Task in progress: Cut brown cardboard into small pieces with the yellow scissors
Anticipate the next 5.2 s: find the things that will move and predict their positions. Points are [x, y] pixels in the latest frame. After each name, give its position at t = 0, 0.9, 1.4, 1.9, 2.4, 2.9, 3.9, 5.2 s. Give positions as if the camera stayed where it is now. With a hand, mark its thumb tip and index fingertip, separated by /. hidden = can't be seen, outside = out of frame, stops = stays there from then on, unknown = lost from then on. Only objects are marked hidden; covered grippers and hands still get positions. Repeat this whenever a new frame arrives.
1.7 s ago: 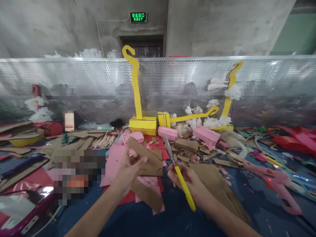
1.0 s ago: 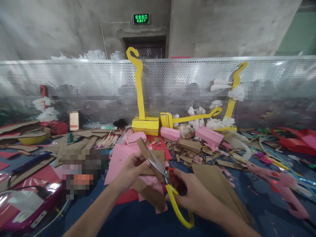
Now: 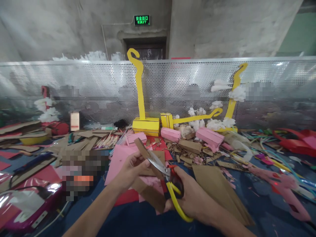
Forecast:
left hand: [150, 161]/[153, 157] [148, 160]/[150, 156] [156, 169]/[158, 163] [154, 167]/[156, 162] [158, 172]/[160, 169] [158, 171]/[160, 167] [153, 163]/[154, 161] [152, 163]/[155, 160]
right hand: [167, 202]/[171, 183] [168, 189]/[169, 187] [169, 196]/[168, 179] [169, 187]/[168, 186] [169, 192]/[167, 180] [165, 195]/[173, 188] [173, 186]/[172, 180] [175, 185]/[170, 175]

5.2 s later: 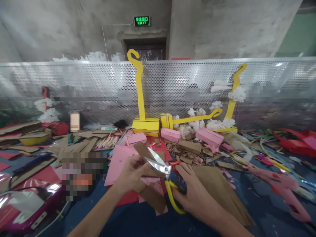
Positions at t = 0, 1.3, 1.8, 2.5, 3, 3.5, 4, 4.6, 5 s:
yellow-handled scissors: [168, 174] [180, 164] [176, 172] [176, 172] [171, 175] stops
brown cardboard strip: [147, 155] [145, 156] [145, 151] [143, 147] [139, 146] [141, 147] stops
left hand: [152, 164]/[154, 160] [147, 158]/[147, 151] [145, 151]/[147, 149] [150, 158]/[151, 151] [150, 156]/[149, 151] [153, 159]/[152, 154] [153, 160]/[153, 155] [153, 162]/[153, 155] [153, 163]/[152, 157]
right hand: [175, 186]/[170, 176] [176, 175]/[180, 166] [171, 181]/[174, 175] [171, 182]/[172, 172] [174, 183]/[174, 176] [176, 184]/[176, 177] [174, 185]/[177, 179] [173, 186]/[177, 182] [172, 187]/[176, 179]

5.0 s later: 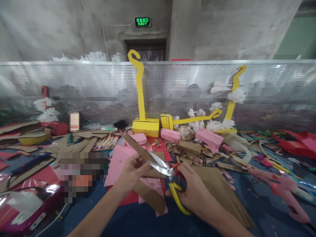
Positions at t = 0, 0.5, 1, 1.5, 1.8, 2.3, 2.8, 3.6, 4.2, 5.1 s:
brown cardboard strip: [141, 149] [143, 152] [142, 152] [143, 153] [143, 153] [144, 155] [144, 156] stops
left hand: [153, 163]/[152, 157] [157, 167]/[157, 161] [158, 165]/[157, 157] [160, 169]/[159, 161] [160, 169]/[159, 161] [162, 171]/[160, 163] [162, 172]/[160, 163] [160, 170]/[159, 165] [161, 171]/[159, 162] [163, 173]/[161, 164]
right hand: [172, 188]/[176, 180] [171, 189]/[177, 178] [172, 184]/[179, 183] [170, 188]/[177, 178] [171, 183]/[179, 182] [170, 186]/[176, 177] [171, 183]/[179, 183] [172, 183]/[177, 174] [179, 180]/[180, 177] [176, 180]/[179, 178]

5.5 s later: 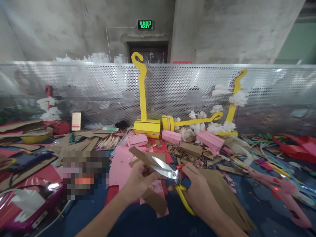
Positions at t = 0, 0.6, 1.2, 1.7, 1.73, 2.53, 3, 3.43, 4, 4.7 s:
yellow-handled scissors: [177, 178] [177, 180] [177, 177] [177, 179] [177, 179] [177, 180] [177, 181] [176, 174] [178, 177] [185, 166]
brown cardboard strip: [145, 159] [145, 160] [150, 158] [150, 159] [151, 159] [153, 163] [153, 163] [152, 159] [155, 164] [150, 154]
left hand: [163, 173]/[162, 166] [162, 173]/[162, 169] [157, 166]/[158, 162] [159, 168]/[160, 161] [159, 168]/[160, 160] [165, 172]/[164, 170] [162, 173]/[163, 168] [158, 168]/[159, 163] [159, 170]/[160, 165] [150, 158]/[152, 157]
right hand: [177, 182]/[182, 182] [171, 185]/[183, 187] [174, 183]/[182, 181] [172, 183]/[183, 184] [172, 183]/[184, 184] [170, 186]/[182, 185] [171, 183]/[182, 186] [179, 182]/[180, 176] [182, 180]/[185, 183] [180, 170]/[186, 167]

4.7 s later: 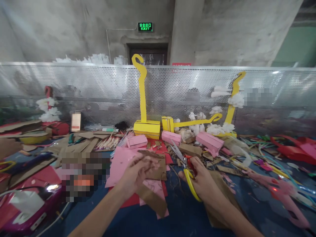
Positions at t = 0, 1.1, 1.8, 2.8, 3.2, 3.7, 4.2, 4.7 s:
yellow-handled scissors: [185, 167] [183, 172] [179, 176] [174, 181] stops
brown cardboard strip: [150, 155] [151, 162] [147, 153] [143, 153] [143, 154] [146, 157] [147, 158] [147, 160]
left hand: [150, 159]/[152, 158] [155, 167]/[155, 157] [154, 160]/[154, 155] [151, 163]/[153, 159] [152, 165]/[153, 160] [157, 168]/[157, 165] [160, 172]/[159, 167] [162, 174]/[161, 170]
right hand: [180, 171]/[186, 168] [177, 175]/[179, 173] [174, 180]/[179, 177] [170, 190]/[180, 187] [170, 188]/[181, 186] [168, 192]/[180, 187] [169, 193]/[179, 185] [166, 194]/[181, 189]

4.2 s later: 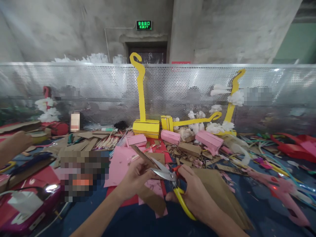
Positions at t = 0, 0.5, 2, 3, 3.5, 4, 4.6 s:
brown cardboard strip: [145, 158] [146, 160] [150, 162] [148, 160] [148, 162] [150, 164] [149, 164]
left hand: [158, 171]/[158, 167] [160, 174]/[160, 170] [156, 170]/[158, 168] [154, 166]/[154, 163] [154, 168]/[154, 165] [159, 173]/[159, 170] [159, 173]/[159, 169]
right hand: [167, 192]/[178, 184] [165, 194]/[180, 189] [167, 190]/[176, 183] [170, 188]/[176, 179] [174, 186]/[182, 187] [167, 191]/[179, 186] [167, 188]/[178, 187]

